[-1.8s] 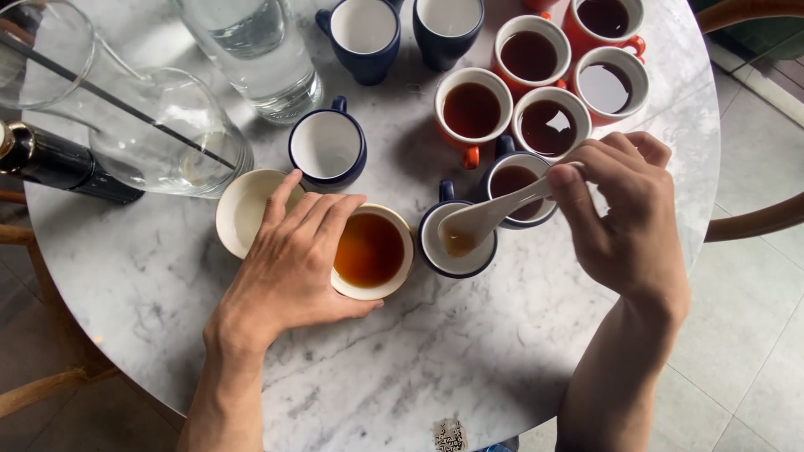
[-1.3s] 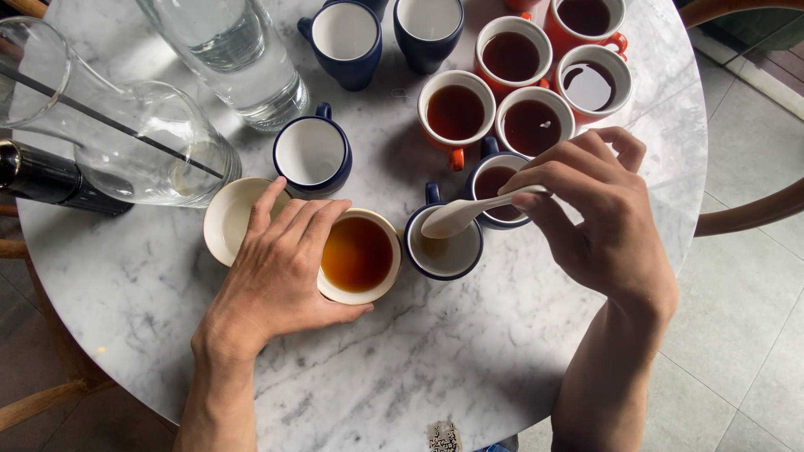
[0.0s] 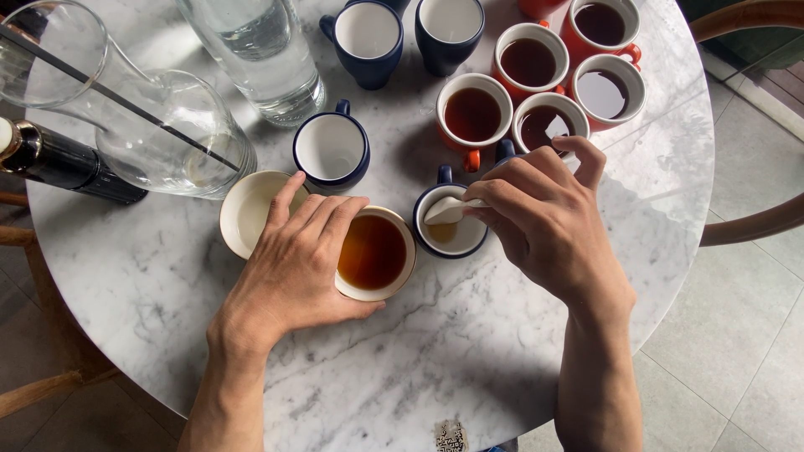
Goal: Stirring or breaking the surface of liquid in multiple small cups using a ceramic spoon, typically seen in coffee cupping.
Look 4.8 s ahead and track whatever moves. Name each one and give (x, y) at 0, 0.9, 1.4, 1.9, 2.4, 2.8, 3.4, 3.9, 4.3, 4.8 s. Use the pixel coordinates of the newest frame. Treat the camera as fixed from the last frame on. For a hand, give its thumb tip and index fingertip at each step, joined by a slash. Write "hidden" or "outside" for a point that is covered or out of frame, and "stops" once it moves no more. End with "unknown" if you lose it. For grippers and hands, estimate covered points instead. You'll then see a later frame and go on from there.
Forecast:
white ceramic soup spoon: (462, 206) (473, 189) (424, 223) (382, 236) (390, 241) (398, 243) (391, 243) (421, 226) (493, 188) (492, 176)
left hand: (387, 298)/(364, 203) (384, 295)/(364, 200) (380, 298)/(363, 206) (377, 317)/(366, 206) (381, 291)/(366, 207) (378, 286)/(365, 210) (378, 281)/(367, 211) (385, 288)/(368, 210) (374, 290)/(368, 207) (383, 292)/(368, 202)
right hand: (461, 199)/(469, 203) (506, 186)/(501, 182) (456, 215)/(462, 219) (388, 229)/(406, 238) (396, 226)/(417, 236) (415, 215)/(441, 241) (422, 210)/(434, 247) (465, 180)/(469, 232) (555, 143)/(538, 198) (536, 155)/(526, 174)

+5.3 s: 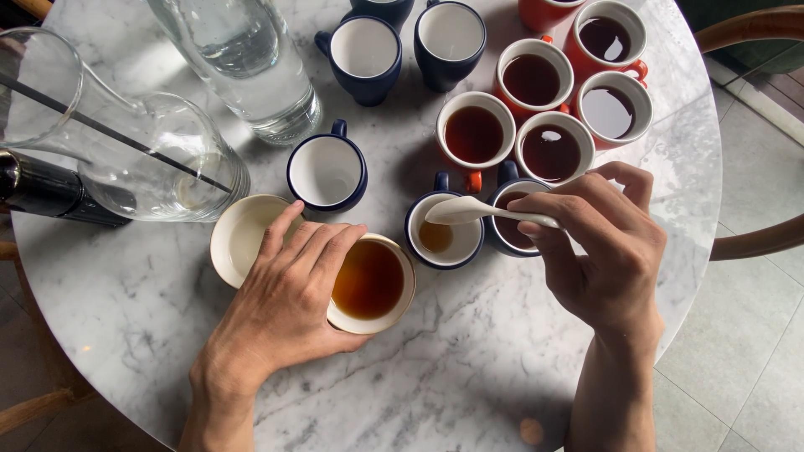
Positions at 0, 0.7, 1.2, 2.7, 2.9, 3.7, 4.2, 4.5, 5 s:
white ceramic soup spoon: (490, 211) (496, 217) (383, 277) (404, 294) (411, 293) (398, 287) (443, 261) (490, 233) (496, 222)
right hand: (529, 213)/(513, 213) (545, 236)/(534, 221) (406, 297)/(403, 281) (435, 280)/(463, 311) (446, 282)/(484, 315) (442, 267)/(441, 310) (504, 235)/(491, 284) (557, 216)/(556, 276) (560, 218)/(550, 236)

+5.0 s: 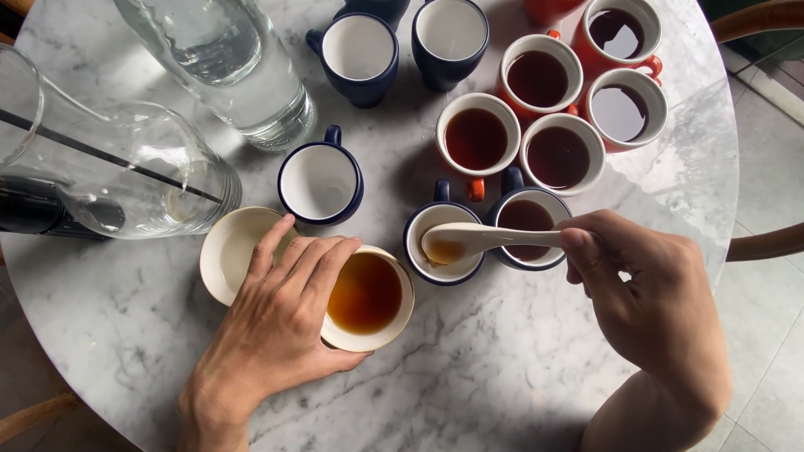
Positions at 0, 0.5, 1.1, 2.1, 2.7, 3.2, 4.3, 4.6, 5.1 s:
white ceramic soup spoon: (500, 236) (494, 239) (401, 297) (389, 320) (411, 317) (405, 309) (402, 301) (417, 293) (474, 268)
left hand: (376, 337)/(358, 242) (376, 337)/(360, 244) (375, 336)/(362, 250) (380, 329)/(364, 255) (386, 333)/(365, 253) (392, 332)/(364, 254) (374, 337)/(364, 254) stops
right hand: (569, 233)/(558, 251) (546, 256)/(540, 241) (432, 306)/(447, 303) (400, 341)/(428, 351) (443, 305)/(473, 344) (437, 296)/(477, 338) (439, 281)/(447, 329) (461, 272)/(465, 318) (536, 246)/(528, 292)

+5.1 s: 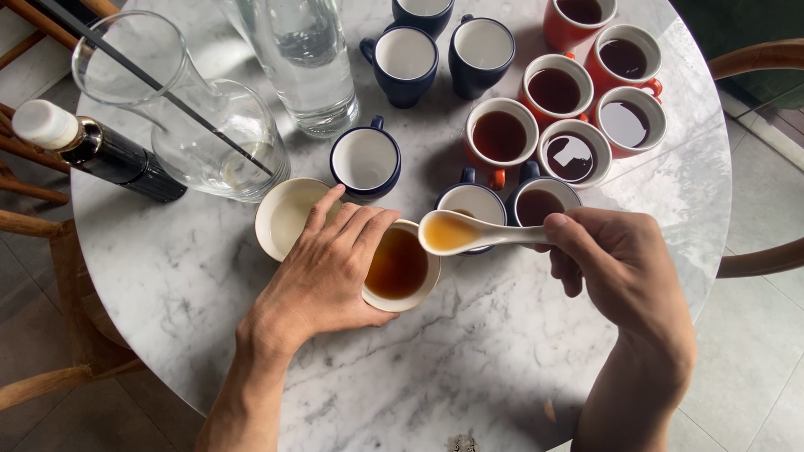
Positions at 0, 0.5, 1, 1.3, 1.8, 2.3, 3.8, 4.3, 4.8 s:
white ceramic soup spoon: (495, 235) (529, 210) (532, 200) (528, 199) (527, 195) (455, 234) (448, 264) (434, 272) (422, 269)
right hand: (550, 214)/(541, 258) (586, 199)/(579, 251) (575, 212)/(573, 206) (572, 215)/(572, 204) (574, 211)/(576, 206) (486, 254)/(493, 238) (475, 272)/(486, 279) (459, 272)/(478, 288) (457, 254)/(478, 298)

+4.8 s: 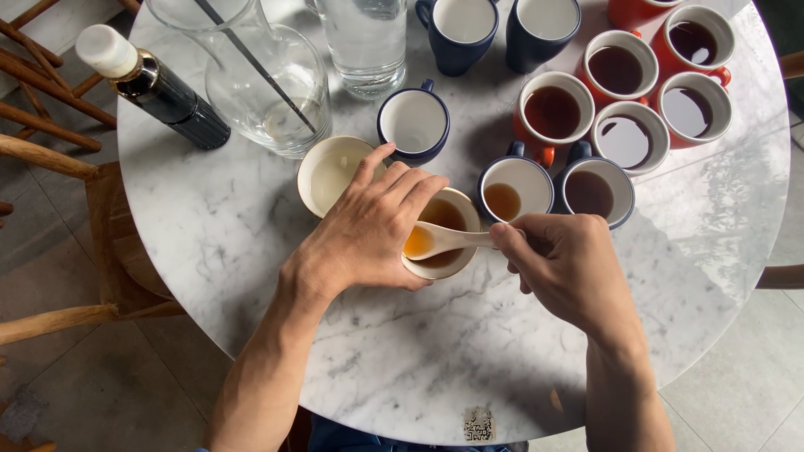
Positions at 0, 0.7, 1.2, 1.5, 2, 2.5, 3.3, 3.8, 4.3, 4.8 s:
white ceramic soup spoon: (460, 239) (460, 237) (478, 232) (533, 211) (575, 192) (566, 190) (577, 189) (468, 224) (465, 225) (476, 227)
right hand: (497, 227)/(514, 273) (504, 220)/(514, 268) (529, 211)/(530, 253) (596, 192)/(591, 236) (627, 186)/(618, 197) (596, 204)/(604, 192) (621, 197)/(629, 190) (482, 246)/(485, 229) (476, 252)/(480, 238) (483, 242)/(491, 236)

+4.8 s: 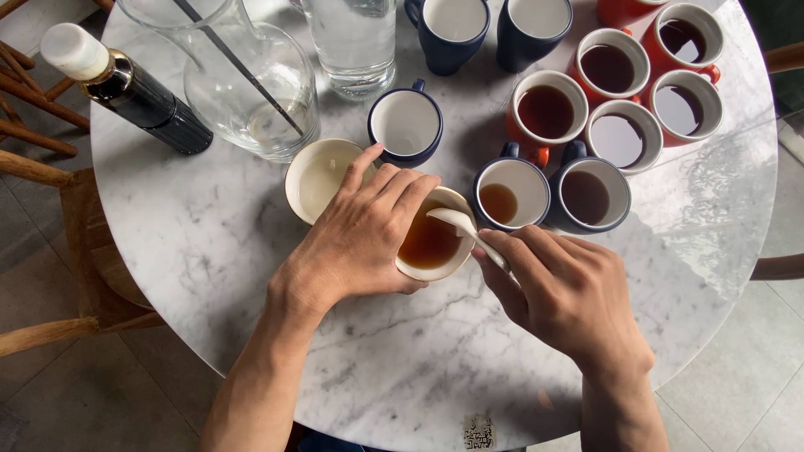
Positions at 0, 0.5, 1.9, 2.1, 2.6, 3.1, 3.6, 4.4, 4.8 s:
white ceramic soup spoon: (472, 232) (470, 248) (490, 224) (535, 211) (592, 190) (571, 192) (569, 195) (462, 231) (461, 245)
right hand: (480, 248)/(488, 241) (498, 242)/(517, 269) (540, 203)/(536, 260) (591, 195)/(571, 240) (650, 182)/(620, 229) (614, 213)/(601, 201) (618, 222)/(600, 208) (489, 259)/(476, 242) (481, 269)/(475, 254)

